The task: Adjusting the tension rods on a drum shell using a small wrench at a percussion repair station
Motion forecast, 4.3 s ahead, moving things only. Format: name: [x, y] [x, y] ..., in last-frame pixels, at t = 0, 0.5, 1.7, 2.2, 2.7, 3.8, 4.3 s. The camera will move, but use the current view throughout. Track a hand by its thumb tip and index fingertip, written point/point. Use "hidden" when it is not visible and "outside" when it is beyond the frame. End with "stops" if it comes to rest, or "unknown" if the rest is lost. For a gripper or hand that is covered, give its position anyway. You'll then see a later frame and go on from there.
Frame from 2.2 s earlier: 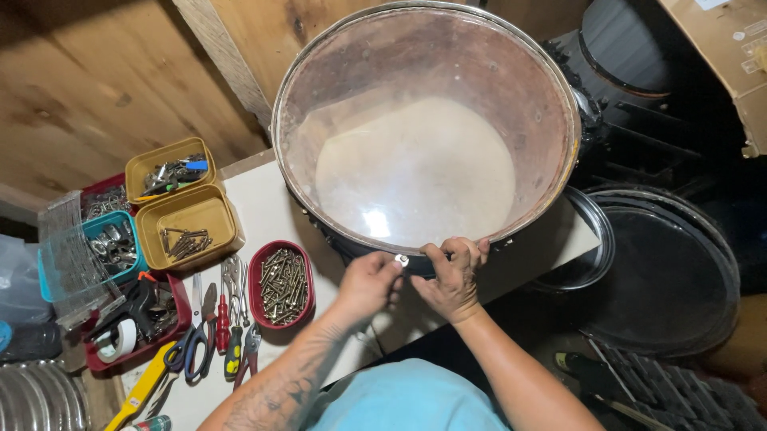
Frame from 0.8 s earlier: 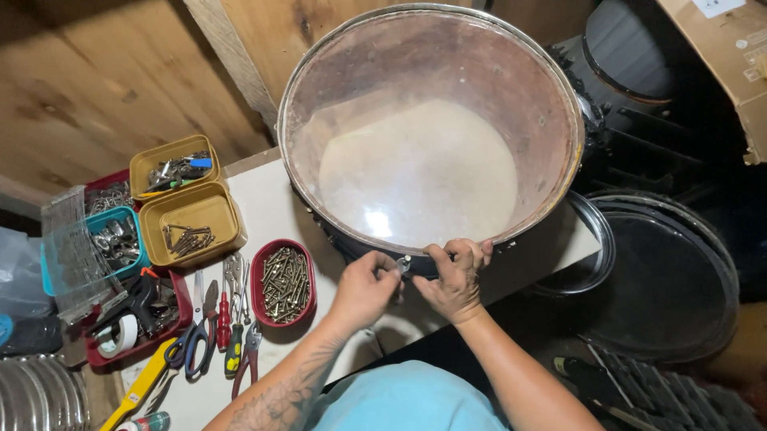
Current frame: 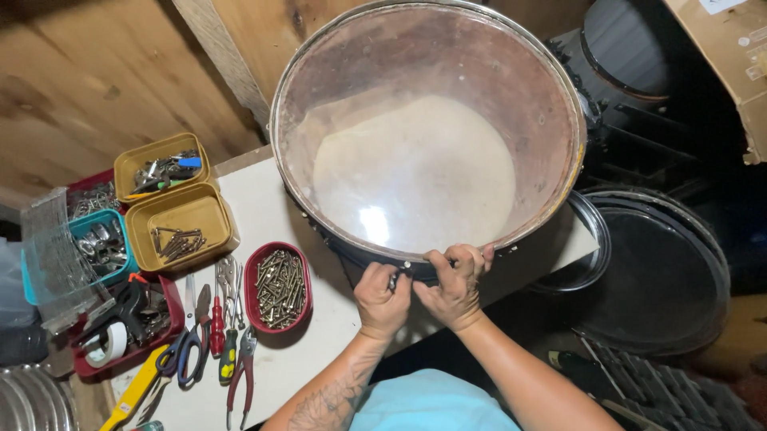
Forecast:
small silver socket wrench: [393, 281] [392, 279] [392, 281] [346, 276] [339, 222] [362, 187] [359, 187]
left hand: [402, 273]/[400, 275] [404, 272]/[396, 274] [403, 274]/[398, 275] [367, 258]/[358, 254] [343, 226]/[344, 206] [395, 184]/[397, 172] [394, 183]/[396, 173]
right hand: [411, 277]/[427, 260] [412, 279]/[427, 260] [409, 280]/[427, 259] [418, 279]/[433, 256] [430, 263]/[440, 260] stops

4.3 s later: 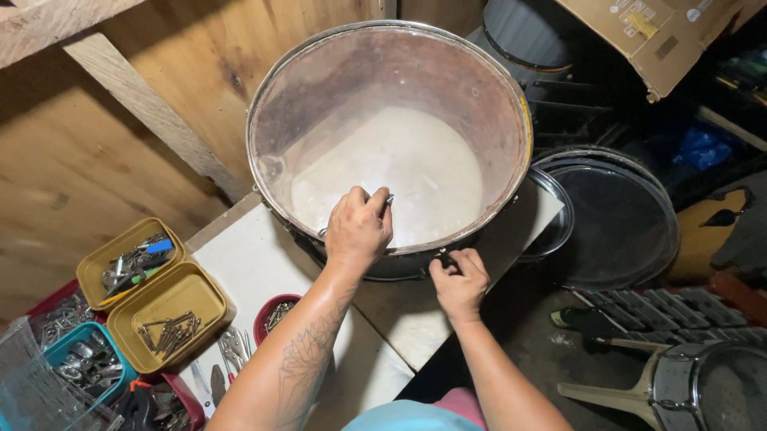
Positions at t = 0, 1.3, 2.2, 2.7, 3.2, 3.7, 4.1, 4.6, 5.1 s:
small silver socket wrench: [357, 217] [356, 217] [357, 217] [357, 217] [355, 217] [432, 344] [300, 300] [285, 245] [290, 260]
left hand: [388, 204]/[387, 193] [385, 207]/[385, 193] [384, 207]/[385, 194] [383, 207]/[384, 195] [384, 210]/[384, 196] [434, 358]/[448, 339] [311, 295]/[308, 288] [300, 231]/[299, 238] [304, 226]/[303, 234]

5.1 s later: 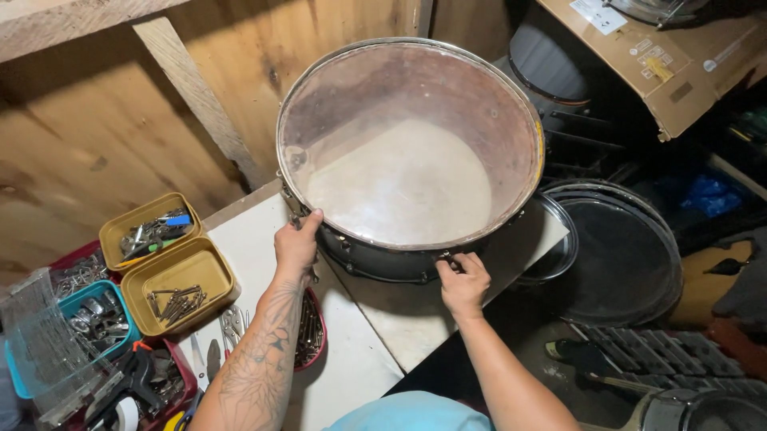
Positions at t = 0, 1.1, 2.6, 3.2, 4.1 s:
large drum with clear head: [410, 156] [421, 173] [444, 181] [442, 170] [429, 167]
small silver socket wrench: [302, 245] [393, 300] [379, 334] [388, 328] [397, 330]
left hand: [319, 215]/[317, 223] [414, 274]/[407, 290] [388, 278]/[394, 293] [395, 274]/[397, 286] [396, 272]/[397, 284]
right hand: [442, 261]/[448, 259] [525, 240]/[528, 232] [451, 282]/[437, 316] [442, 280]/[444, 293] [440, 273]/[447, 289]

